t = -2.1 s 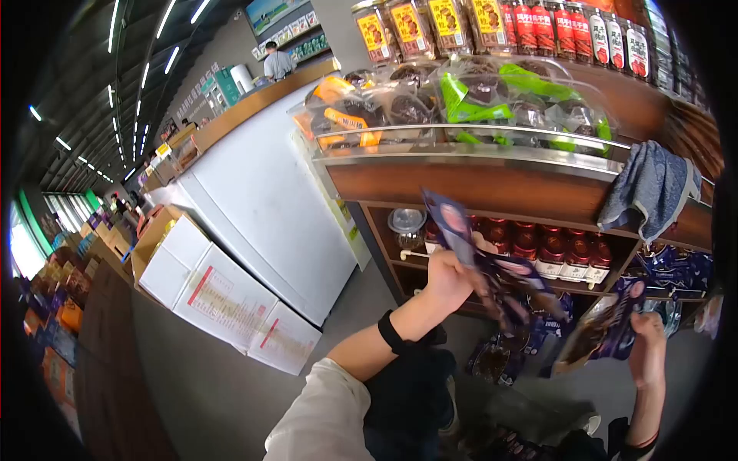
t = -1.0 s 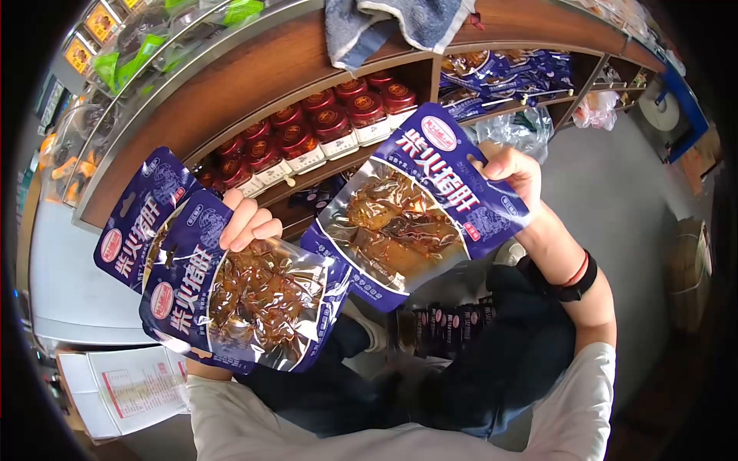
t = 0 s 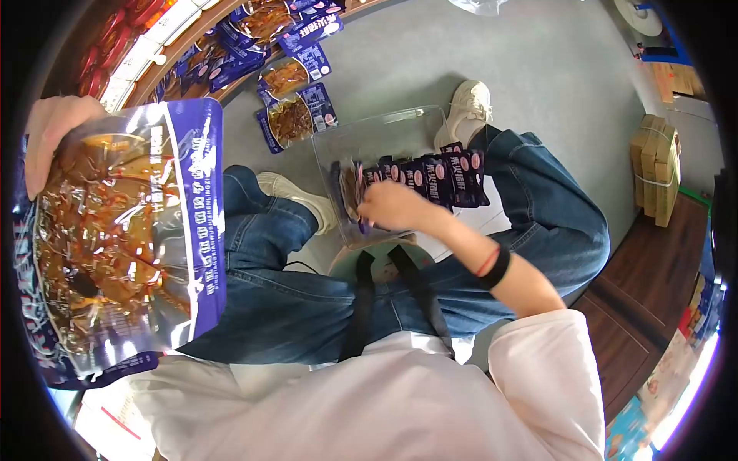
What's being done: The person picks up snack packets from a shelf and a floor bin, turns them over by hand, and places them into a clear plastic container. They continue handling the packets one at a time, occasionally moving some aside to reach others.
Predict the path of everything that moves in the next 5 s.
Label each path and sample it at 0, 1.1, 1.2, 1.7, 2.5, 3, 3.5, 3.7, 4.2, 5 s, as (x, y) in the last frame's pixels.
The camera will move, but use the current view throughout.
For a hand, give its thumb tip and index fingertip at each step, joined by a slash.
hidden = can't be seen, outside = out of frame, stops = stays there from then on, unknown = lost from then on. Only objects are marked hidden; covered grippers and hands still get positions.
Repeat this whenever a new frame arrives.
purple snack packet: (125, 236) hidden hidden (319, 206) (350, 205) (353, 208) stops
purple snack packet: hidden (98, 340) (124, 337) (127, 228) (126, 233) (128, 233) (126, 243) (126, 240) (129, 231) (132, 228)
purple snack packet: hidden (57, 171) (100, 170) (43, 121) (80, 83) (76, 89) (72, 94) hidden hidden hidden
left hand: (43, 143)/(31, 180) (110, 152)/(91, 206) (138, 150)/(119, 200) (145, 84)/(125, 119) (130, 95)/(112, 110) (130, 97)/(113, 109) (124, 97)/(108, 110) (124, 95)/(108, 108) (131, 84)/(108, 102) (140, 82)/(111, 107)
right hand: (365, 212)/(373, 213) (162, 275)/(102, 242) (163, 288)/(88, 237) (439, 154)/(417, 130) (375, 226)/(370, 209) (375, 198)/(377, 188) (364, 192)/(376, 182) (331, 196)/(356, 168) (370, 191)/(382, 185) (458, 169)/(467, 168)

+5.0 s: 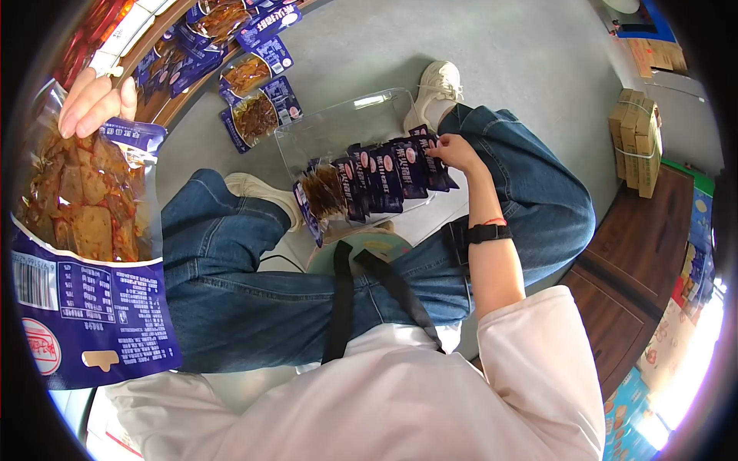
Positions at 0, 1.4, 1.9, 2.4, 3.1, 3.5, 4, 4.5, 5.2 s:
left hand: (86, 99)/(64, 129) (90, 90)/(63, 121) (89, 92)/(59, 128) (95, 88)/(65, 125) (100, 81)/(68, 116) (102, 86)/(72, 113) (90, 103)/(70, 123) (91, 97)/(70, 121) (94, 91)/(74, 118)
right hand: (429, 152)/(439, 150) (409, 146)/(417, 136) (408, 168)/(404, 169) (399, 167)/(402, 143) (409, 163)/(413, 160) (396, 170)/(392, 168) (404, 151)/(403, 146) (422, 141)/(416, 131) (408, 112)/(404, 105)

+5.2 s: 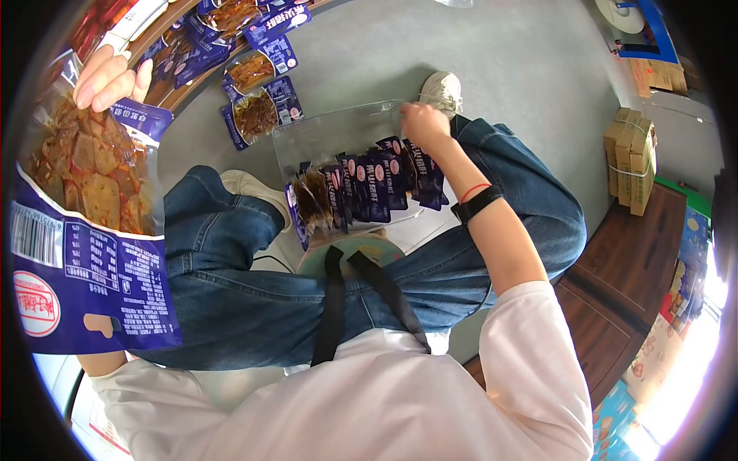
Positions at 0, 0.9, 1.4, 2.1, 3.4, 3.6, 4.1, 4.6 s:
purple snack packet: (92, 219) (85, 222) (85, 224) (223, 69) (405, 144) (404, 135) (415, 137) (426, 144)
purple snack packet: hidden hidden hidden (274, 196) (215, 67) (218, 71) (225, 79) (228, 82)
left hand: (105, 70)/(81, 95) (100, 65)/(75, 98) (98, 62)/(75, 99) (144, 99)/(147, 86) (117, 57)/(151, 31) (121, 58)/(155, 34) (123, 59)/(157, 39) (122, 59)/(152, 43)
right hand: (408, 120)/(405, 113) (408, 168)/(412, 168) (390, 165)/(394, 164) outside/(291, 33) (441, 126)/(428, 132) (439, 119)/(428, 121) (438, 132)/(437, 129) (460, 119)/(448, 107)

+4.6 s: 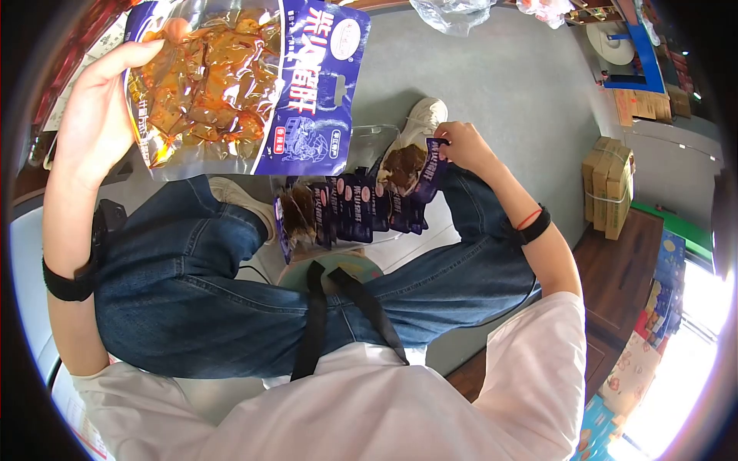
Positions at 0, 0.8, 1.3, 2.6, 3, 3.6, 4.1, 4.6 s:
purple snack packet: (413, 168) (423, 157) (401, 148) (392, 150) (393, 149) (389, 151) hidden hidden
purple snack packet: (242, 90) (251, 105) (253, 106) (251, 108) (251, 107) (252, 100) (290, 103) (321, 123)
left hand: (141, 45)/(173, 35) (147, 47)/(184, 37) (157, 54)/(189, 40) (139, 59)/(183, 40) (158, 54)/(191, 42) (165, 61)/(188, 50) (215, 73)/(235, 36) (229, 107)/(261, 53)
right hand: (447, 146)/(437, 134) (457, 145)/(438, 134) (409, 147)/(417, 140) (410, 152)/(417, 150) (404, 143)/(423, 137) (397, 113)/(410, 103) (411, 99)/(371, 104) (417, 127)/(415, 103)

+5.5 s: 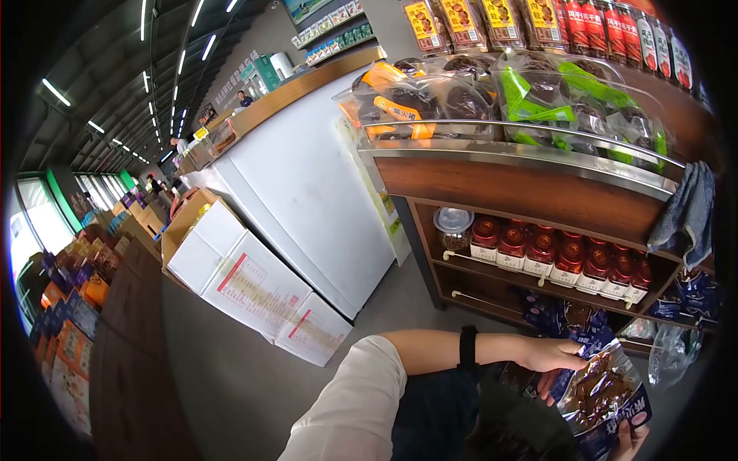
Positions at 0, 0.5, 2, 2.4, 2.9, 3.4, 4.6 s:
purple snack packet: (600, 398) (595, 401) (587, 423) (601, 421) (572, 458) (568, 456) (563, 456)
left hand: (583, 361)/(579, 374) (570, 357)/(599, 359) (565, 402)/(579, 394) (570, 393)/(563, 392) (555, 399)/(560, 402) (550, 401)/(555, 403) (549, 402)/(554, 404)
right hand: (623, 421)/(626, 420) (607, 434)/(605, 432) (616, 446)/(619, 437) (626, 452)/(640, 432) outside/(590, 446) outside/(582, 450) outside

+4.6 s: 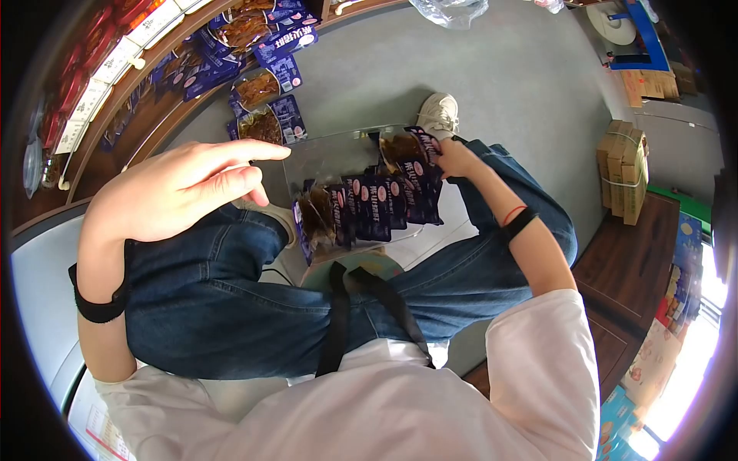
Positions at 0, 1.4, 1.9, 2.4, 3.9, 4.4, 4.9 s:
purple snack packet: (409, 152) (399, 148) (400, 136) stops
purple snack packet: (266, 124) (266, 124) (263, 119) (259, 131) (368, 79) (361, 89) (361, 89)
purple snack packet: (264, 85) (264, 85) (264, 85) (264, 85) (262, 77) (234, 113) (240, 91)
left hand: (254, 175)/(282, 156) (116, 105)/(173, 57) (238, 117)/(231, 105) (246, 111)/(234, 101) (257, 84)/(259, 73) (224, 119)/(227, 113) (229, 99)/(233, 90)
right hand: (440, 162)/(438, 152) (422, 133)/(441, 133) (314, 104)/(315, 108) (277, 111)/(276, 115) (384, 63)/(384, 62) (381, 115)/(385, 119) (381, 116)/(385, 123)

